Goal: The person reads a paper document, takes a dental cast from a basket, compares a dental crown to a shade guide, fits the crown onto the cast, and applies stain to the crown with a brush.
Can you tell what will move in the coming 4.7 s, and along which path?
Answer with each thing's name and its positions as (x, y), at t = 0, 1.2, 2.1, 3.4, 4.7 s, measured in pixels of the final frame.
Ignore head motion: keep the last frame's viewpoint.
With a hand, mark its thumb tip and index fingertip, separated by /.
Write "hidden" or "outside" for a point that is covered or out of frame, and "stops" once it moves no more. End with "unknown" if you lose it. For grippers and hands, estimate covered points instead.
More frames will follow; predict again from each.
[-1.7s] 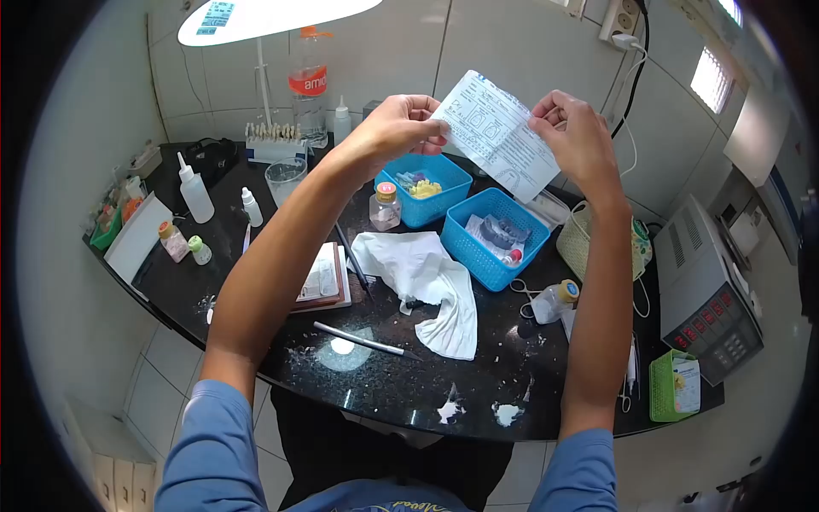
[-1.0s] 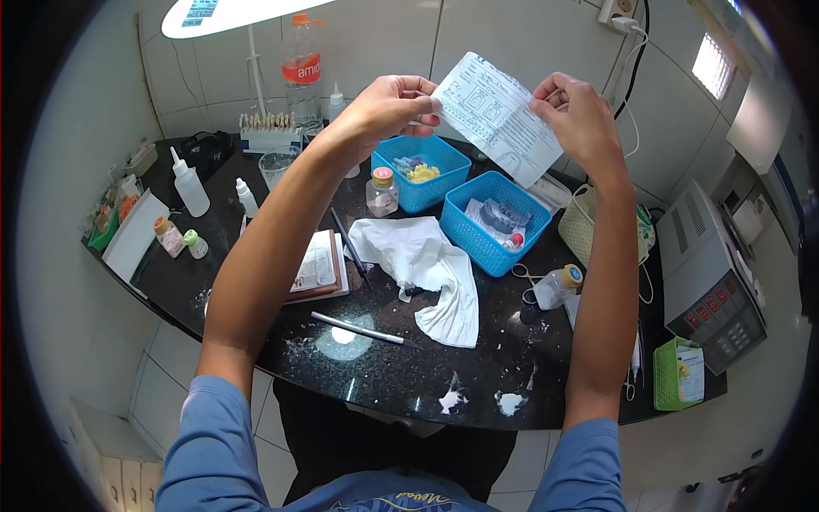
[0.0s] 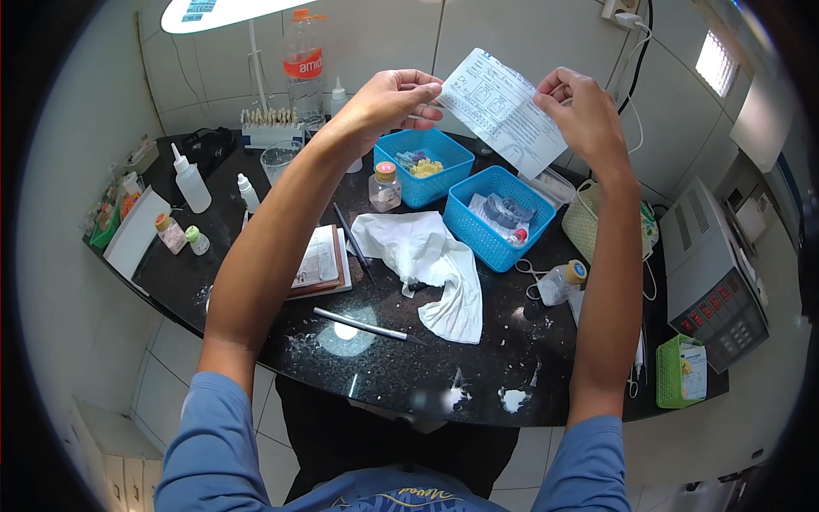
printed paper form: (502, 113) (528, 102) (512, 104) (423, 123) (409, 132)
yellow horseshoe dental cast: (426, 166) (425, 165) (337, 132) (311, 141) (322, 152)
left hand: (443, 91)/(443, 93) (426, 163)/(429, 154) (342, 136)/(341, 128) (315, 140)/(317, 137) (330, 159)/(322, 144)
right hand: (540, 97)/(545, 96) (567, 93)/(571, 94) (551, 92)/(556, 90) (410, 159)/(409, 157) (416, 170)/(409, 171)

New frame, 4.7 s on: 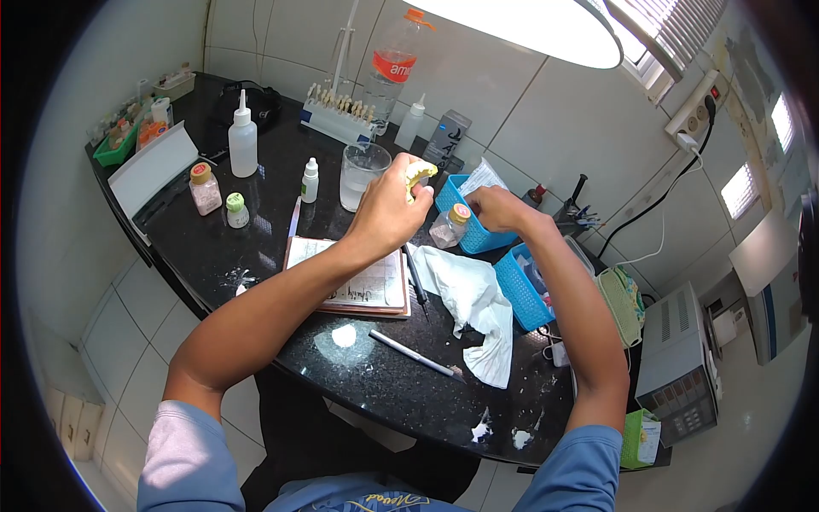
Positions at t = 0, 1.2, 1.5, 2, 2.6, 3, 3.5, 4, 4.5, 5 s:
printed paper form: (484, 179) (478, 178) (477, 189) (476, 181) (470, 184) (472, 188) (487, 163) (496, 185) (497, 189) (498, 193)
yellow horseshoe dental cast: (417, 175) (414, 172) (415, 174) (416, 176) (415, 174) (417, 175) (418, 179) (416, 177) (419, 186) (424, 192)
left hand: (429, 188)/(421, 168) (423, 187)/(417, 170) (425, 189)/(418, 172) (426, 190)/(419, 173) (426, 189)/(419, 173) (427, 190)/(420, 174) (430, 194)/(423, 176) (435, 185)/(429, 176) (434, 201)/(427, 184) (439, 208)/(431, 187)
right hand: (479, 217)/(469, 214) (469, 208)/(462, 202) (490, 233)/(497, 224) (489, 232)/(486, 224) (484, 225)/(477, 224) (496, 203)/(501, 189) (508, 161)/(507, 155) (522, 176)/(520, 164) (497, 205)/(492, 197) (475, 233)/(473, 230)

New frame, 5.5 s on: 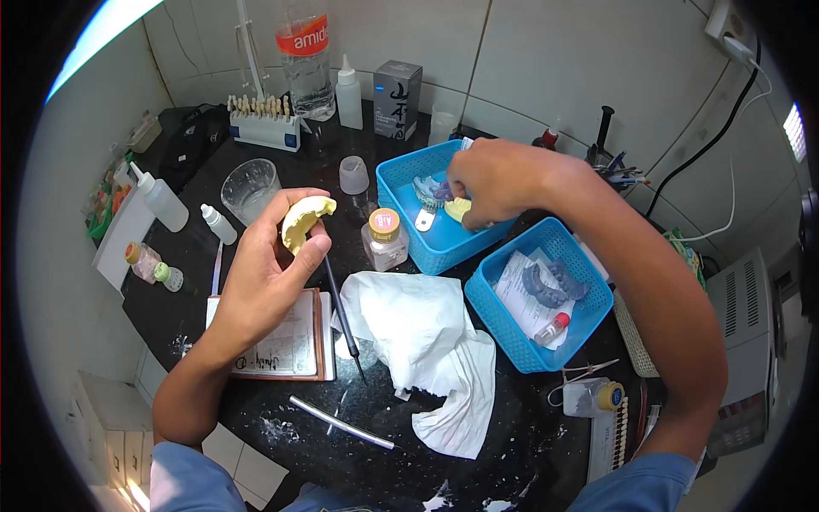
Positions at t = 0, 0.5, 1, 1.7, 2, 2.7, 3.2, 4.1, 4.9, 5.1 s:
yellow horseshoe dental cast: (305, 218) (304, 217) (306, 216) (309, 209) (306, 206) (306, 192) (407, 125) (439, 171) (425, 167) (425, 167)
small yellow dental cast: (458, 209) (424, 189) (429, 209) stops
left hand: (328, 239)/(327, 202) (326, 239)/(325, 199) (323, 239)/(321, 198) (316, 238)/(314, 199) (309, 237)/(303, 195) (293, 219)/(303, 186) (375, 129)/(387, 111) (420, 161)/(419, 147) (493, 460)/(495, 442) (488, 458)/(491, 443)
right hand: (473, 226)/(478, 198) (450, 199)/(433, 174) (445, 200)/(440, 193) (444, 197)/(440, 188) (447, 200)/(437, 189) (562, 148)/(571, 163) outside outside/(608, 509) (512, 447)/(515, 433) (507, 453)/(504, 436)

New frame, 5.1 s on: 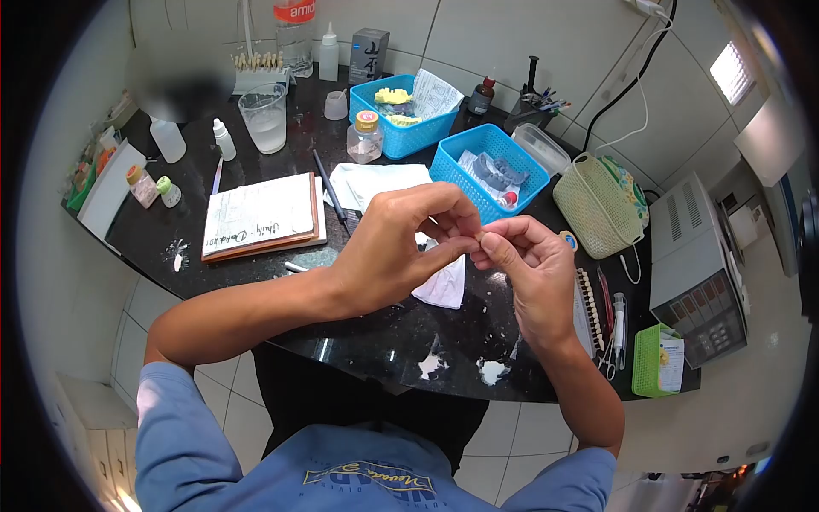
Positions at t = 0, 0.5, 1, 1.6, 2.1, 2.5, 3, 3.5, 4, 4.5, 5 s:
VITA shade guide holder: (587, 312) (587, 312) (587, 312) (587, 312) (587, 312) (587, 312) (587, 312) (587, 312) (571, 343) (564, 349) (571, 350)
left hand: (472, 250)/(470, 231) (474, 248)/(471, 238) (466, 249)/(467, 240) (462, 235)/(460, 235) (459, 230)/(459, 230) (459, 245)/(471, 235) (522, 302)/(539, 298) (591, 347)/(593, 343) (563, 367)/(568, 358) (549, 369)/(567, 350) (536, 365)/(565, 348)
right hand: (486, 237)/(480, 231) (488, 248)/(480, 238) (485, 253)/(481, 248) (503, 256)/(499, 255) (468, 305)/(488, 299) (646, 315)/(638, 308) (602, 351)/(603, 345) (606, 349)/(608, 347) (606, 354)/(607, 348) (608, 351)/(603, 344) (602, 345)/(600, 338)

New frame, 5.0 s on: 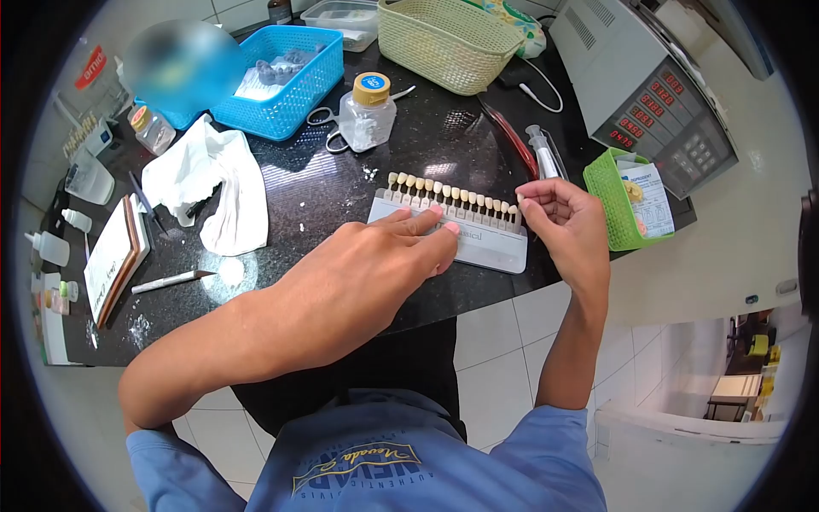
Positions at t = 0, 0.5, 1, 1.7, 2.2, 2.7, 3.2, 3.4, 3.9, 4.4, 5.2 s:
dental crown: hidden hidden (378, 234) hidden hidden hidden hidden (198, 170) (218, 197) (225, 205) (237, 219)
VITA shade guide holder: (452, 230) (451, 235) (432, 216) (438, 226) stops
tooth shade tab: (520, 209) (485, 136) (425, 179) (439, 160) (521, 150) (470, 178) (214, 148) (213, 162) (227, 174) (234, 183) (229, 185)
left hand: (399, 274)/(437, 231) (375, 242)/(405, 217) (363, 244)/(381, 227) (348, 234)/(371, 209) (320, 194)/(334, 192) (293, 181)/(303, 179) (189, 158)/(213, 140) (184, 170)/(213, 156) (204, 198)/(238, 185) (215, 208)/(244, 193) (226, 223)/(248, 214)
right hand: (524, 202)/(519, 194) (498, 133)/(488, 119) (439, 179)/(435, 177) (457, 161)/(448, 155) (531, 150)/(518, 139) (485, 170)/(472, 163) (232, 139)/(223, 142) (228, 151)/(233, 148) (230, 168)/(240, 140) (233, 186)/(246, 134) (230, 179)/(232, 153)

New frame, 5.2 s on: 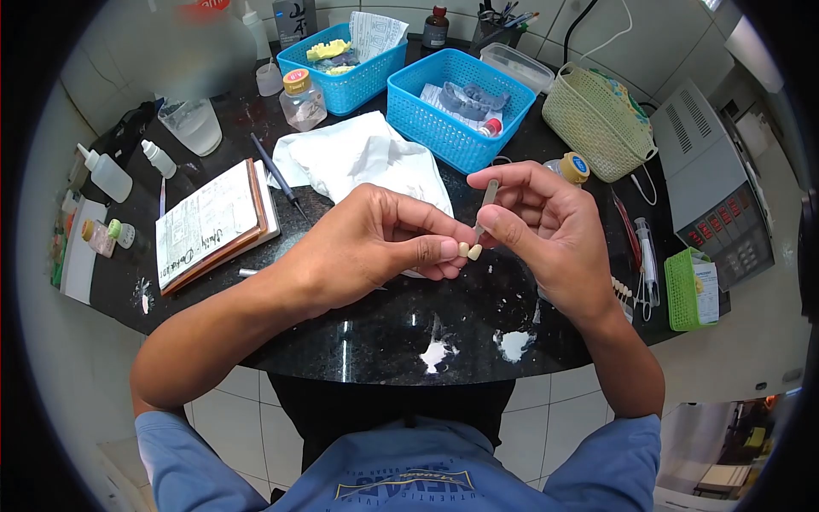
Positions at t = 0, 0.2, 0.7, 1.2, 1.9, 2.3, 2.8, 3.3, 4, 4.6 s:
tooth shade tab: (484, 218) (481, 221) (478, 225) (478, 226) (515, 198) (657, 214) (643, 288) (652, 299) (632, 297) (631, 299)
left hand: (456, 250)/(470, 246) (458, 250)/(471, 249) (458, 255)/(468, 255) (462, 257)/(468, 255) (468, 245)/(454, 246) (441, 242)/(446, 233) (513, 260)/(524, 250) (584, 354)/(584, 335) (581, 346)/(581, 331) (582, 343)/(586, 328)
right hand: (484, 212)/(475, 182) (482, 215)/(470, 184) (478, 219)/(465, 187) (477, 223)/(465, 189) (511, 192)/(498, 163) (662, 229)/(655, 220) (654, 293)/(645, 285) (662, 285)/(660, 274) (642, 280)/(638, 270) (638, 279)/(636, 276)

